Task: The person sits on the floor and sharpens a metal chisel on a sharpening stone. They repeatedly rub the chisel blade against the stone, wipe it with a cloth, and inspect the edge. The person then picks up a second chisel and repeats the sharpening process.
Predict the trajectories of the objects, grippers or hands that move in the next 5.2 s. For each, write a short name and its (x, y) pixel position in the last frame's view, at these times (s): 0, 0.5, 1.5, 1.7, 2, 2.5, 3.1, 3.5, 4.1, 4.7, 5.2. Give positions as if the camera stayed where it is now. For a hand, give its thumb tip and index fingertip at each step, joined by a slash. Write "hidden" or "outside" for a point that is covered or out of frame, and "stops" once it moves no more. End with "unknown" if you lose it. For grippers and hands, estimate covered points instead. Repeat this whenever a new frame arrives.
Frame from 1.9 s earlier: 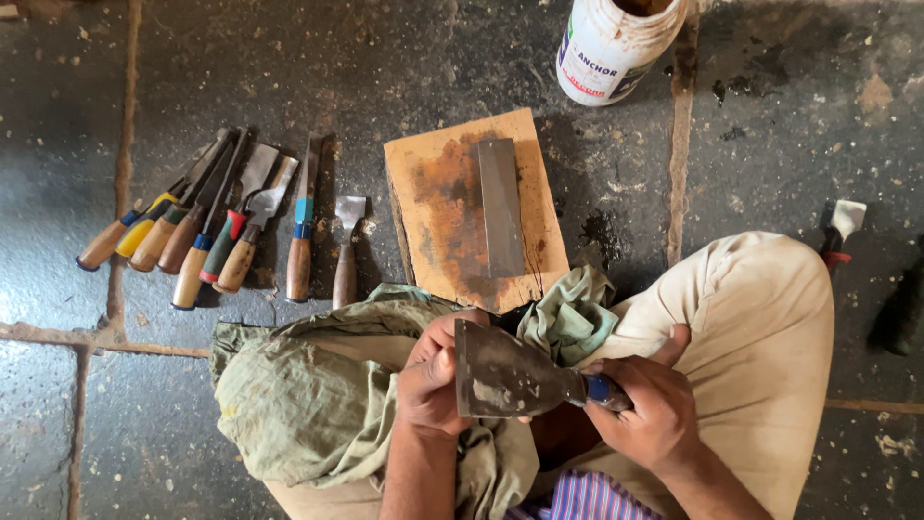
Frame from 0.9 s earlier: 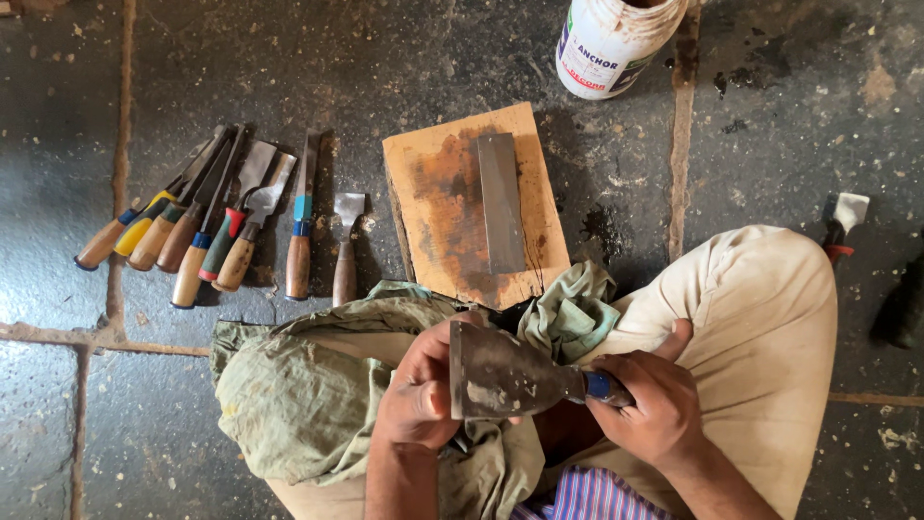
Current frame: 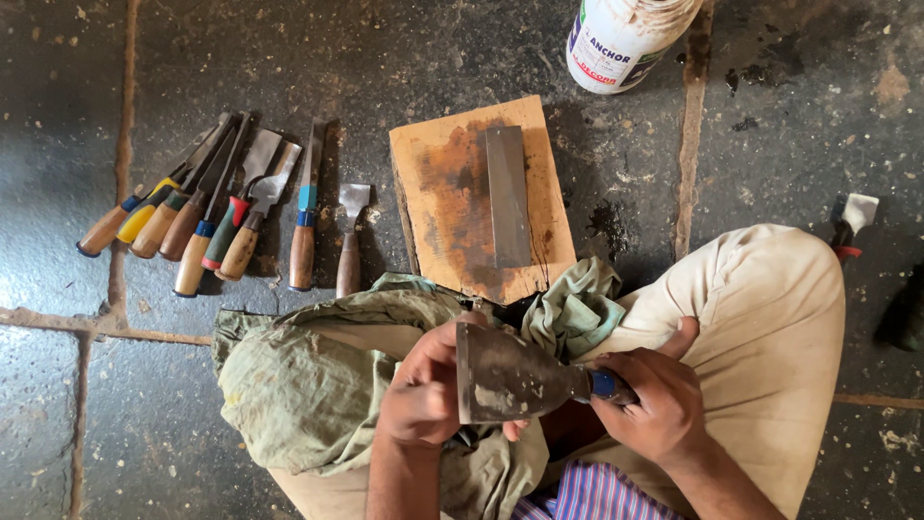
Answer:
broad chisel with blue collar and dark handle: (546, 380) (543, 381) (845, 286) outside outside outside stops
short flared chisel with brown handle: (351, 238) (351, 238) (351, 238) (351, 238) (351, 238) (351, 238) (443, 232) (568, 319) (530, 323) (534, 316) (547, 339)
left hand: (443, 400)/(496, 343) (428, 357)/(491, 336) (479, 328)/(496, 336) (464, 330)/(473, 325) (430, 348)/(417, 316) (353, 258)/(323, 247) (447, 267)/(439, 251) (490, 308)/(506, 310) (462, 278)/(491, 325) (485, 286)/(490, 278) (501, 286)/(503, 287)
right hand: (597, 377)/(605, 361) (592, 380)/(601, 362) (729, 397)/(715, 349) (914, 350)/(909, 325) (872, 323)/(906, 328) (828, 319)/(854, 319) (609, 320)/(626, 263) (572, 368)/(566, 316) (577, 375)/(550, 360) (551, 367)/(554, 331) (569, 374)/(567, 344)

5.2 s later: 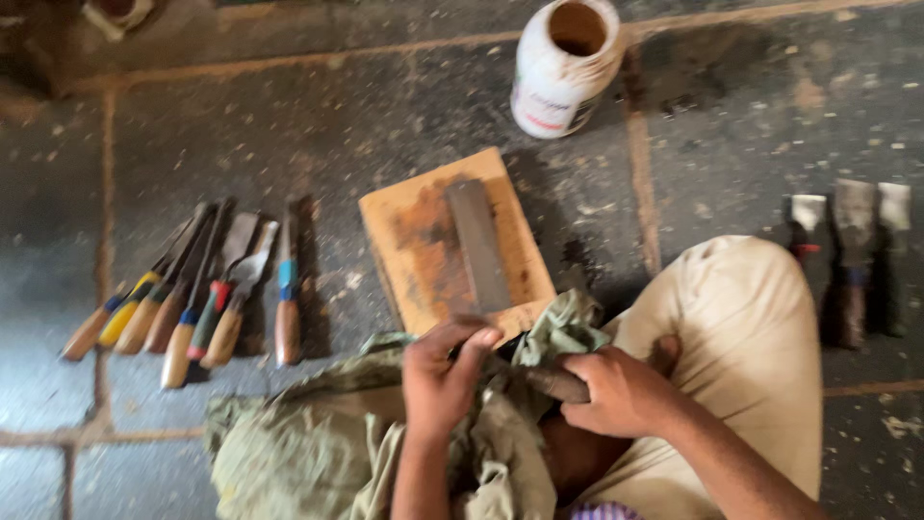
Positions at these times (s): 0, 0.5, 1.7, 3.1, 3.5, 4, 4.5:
short flared chisel with brown handle: (541, 378) (779, 329) hidden (756, 268) stops
long chisel with teal tape: (286, 286) (286, 286) (318, 261) (582, 365) (574, 365) stops
left hand: (490, 332)/(492, 333) (470, 356)/(475, 352) (342, 331)/(342, 327) (515, 379)/(552, 359) (535, 399)/(539, 359) (513, 393)/(530, 363) (509, 388)/(526, 339)
right hand: (570, 410)/(563, 380) (717, 345)/(720, 312) (756, 252)/(754, 248) (602, 375)/(592, 337) (599, 368)/(593, 337) (591, 375)/(589, 346) (579, 384)/(579, 352)

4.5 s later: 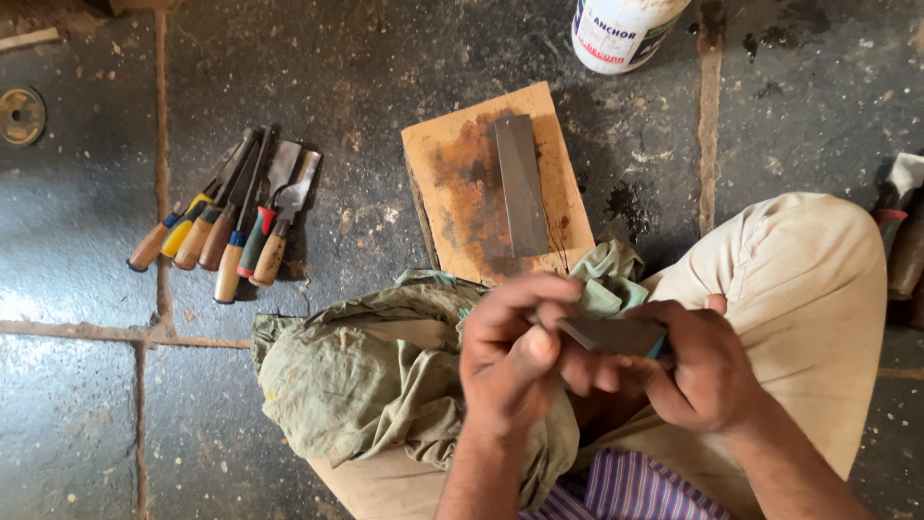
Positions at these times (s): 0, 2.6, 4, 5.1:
wide flat chisel with pale wooden handle: hidden (349, 211) (624, 332) (602, 309)
left hand: (553, 349)/(578, 299) (365, 277)/(358, 271) (556, 296)/(572, 318) (558, 335)/(556, 304)
right hand: (627, 351)/(632, 318) (841, 277)/(884, 226) (598, 348)/(615, 272) (597, 337)/(602, 268)

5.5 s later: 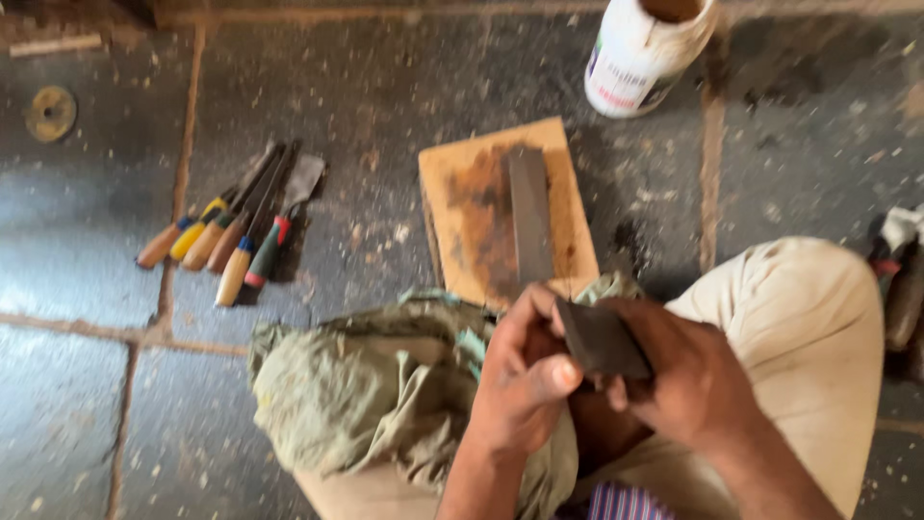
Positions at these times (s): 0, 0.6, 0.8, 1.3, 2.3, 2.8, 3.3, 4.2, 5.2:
wide flat chisel with pale wooden handle: (606, 341) (608, 358) (623, 380) (613, 331) (633, 227) (642, 217) (640, 260) (633, 246) (637, 263)
left hand: (565, 362)/(563, 328) (576, 359)/(559, 295) (570, 327)/(571, 321) (549, 291)/(553, 294) (575, 300)/(555, 247) (556, 280)/(550, 230) (576, 358)/(558, 270) (571, 338)/(548, 258) (579, 348)/(552, 253)
right hand: (595, 371)/(606, 303) (597, 378)/(598, 374) (584, 397)/(589, 401) (593, 349)/(630, 289) (588, 259)/(585, 209) (584, 249)/(586, 197) (590, 291)/(592, 234) (577, 275)/(587, 223) (575, 289)/(583, 235)

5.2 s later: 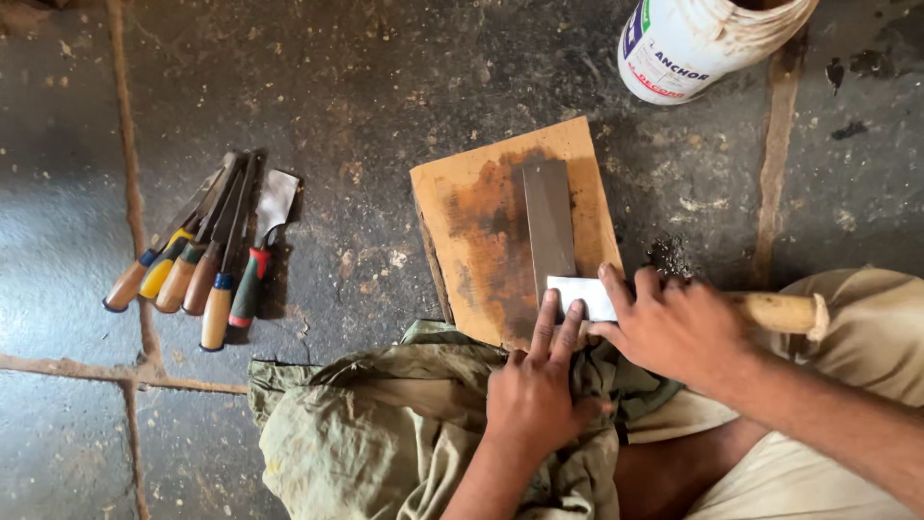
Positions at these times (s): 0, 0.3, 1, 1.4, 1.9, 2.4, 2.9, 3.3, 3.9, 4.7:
wide flat chisel with pale wooden handle: (681, 306) (659, 180) (684, 319) (699, 307) (710, 339) (727, 328) (737, 332) (710, 198) (714, 296) (685, 233)
left hand: (605, 406)/(575, 294) (598, 285)/(545, 191) (599, 412)/(575, 307) (631, 412)/(578, 304) (621, 418)/(590, 316) (642, 445)/(608, 333) (634, 447)/(612, 337) (632, 292)/(594, 192) (625, 409)/(600, 293) (620, 339)/(582, 242)
right hand: (602, 329)/(613, 256) (578, 204)/(612, 162) (606, 346)/(608, 275) (611, 314)/(624, 244) (621, 360)/(628, 285) (637, 338)/(642, 271) (643, 356)/(648, 280) (619, 219)/(652, 168) (625, 320)/(640, 251) (604, 259)/(619, 199)

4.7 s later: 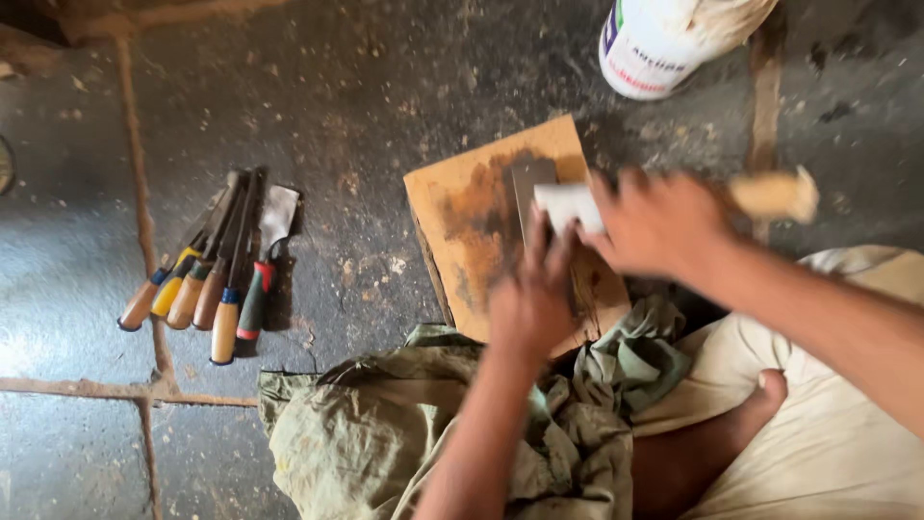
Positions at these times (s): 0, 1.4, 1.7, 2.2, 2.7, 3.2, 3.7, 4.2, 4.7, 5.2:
wide flat chisel with pale wooden handle: (671, 201) (680, 220) (657, 177) (673, 229) (706, 294) (700, 278) (688, 293) (683, 247) (685, 186) (677, 147)
left hand: (613, 313)/(569, 218) (601, 338)/(574, 240) (585, 292)/(553, 196) (564, 294)/(590, 227) (639, 427)/(601, 309) (632, 400)/(597, 292) (630, 428)/(597, 315) (589, 341)/(587, 255) (569, 273)/(580, 193) (619, 240)/(568, 147)
right hand: (592, 233)/(604, 173) (602, 253)/(611, 184) (579, 212)/(597, 148) (599, 268)/(602, 200) (627, 330)/(620, 265) (618, 305)/(616, 236) (617, 320)/(613, 258) (611, 283)/(610, 214) (608, 217)/(618, 151) (591, 174)/(613, 111)

